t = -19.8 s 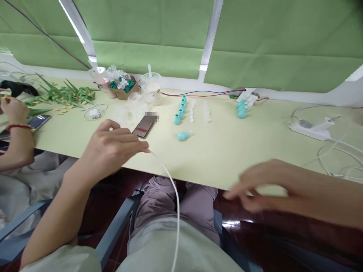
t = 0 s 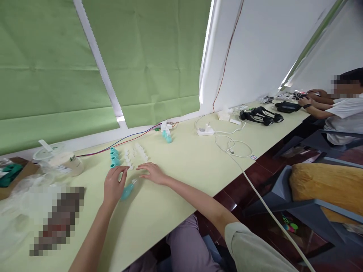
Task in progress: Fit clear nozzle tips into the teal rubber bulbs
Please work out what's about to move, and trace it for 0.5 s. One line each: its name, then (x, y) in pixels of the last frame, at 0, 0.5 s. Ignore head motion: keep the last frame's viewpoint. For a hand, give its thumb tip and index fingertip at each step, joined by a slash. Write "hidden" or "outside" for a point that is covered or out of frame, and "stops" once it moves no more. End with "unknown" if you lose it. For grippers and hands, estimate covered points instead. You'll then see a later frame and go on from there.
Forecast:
left hand: (127, 172)/(129, 170) (114, 177)/(117, 174)

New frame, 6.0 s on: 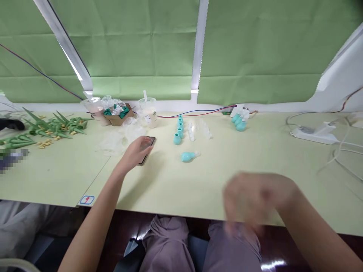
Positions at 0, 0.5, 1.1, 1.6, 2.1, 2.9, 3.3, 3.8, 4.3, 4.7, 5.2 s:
teal rubber bulb with clear nozzle: (188, 156) (188, 157) (189, 156) (194, 152) (195, 151) (194, 151) (194, 151) (194, 151) (196, 152) (196, 151) (196, 149)
black smartphone: (146, 150) (140, 149) stops
left hand: (151, 150)/(150, 145) (151, 146)/(142, 139) (154, 137)/(145, 131) (197, 153)/(195, 152) (194, 152)/(196, 149) (194, 153)/(197, 149) (195, 153)/(198, 149) (195, 153)/(198, 150) (196, 154)/(198, 151) (196, 152)/(200, 149) (196, 151)/(200, 146)

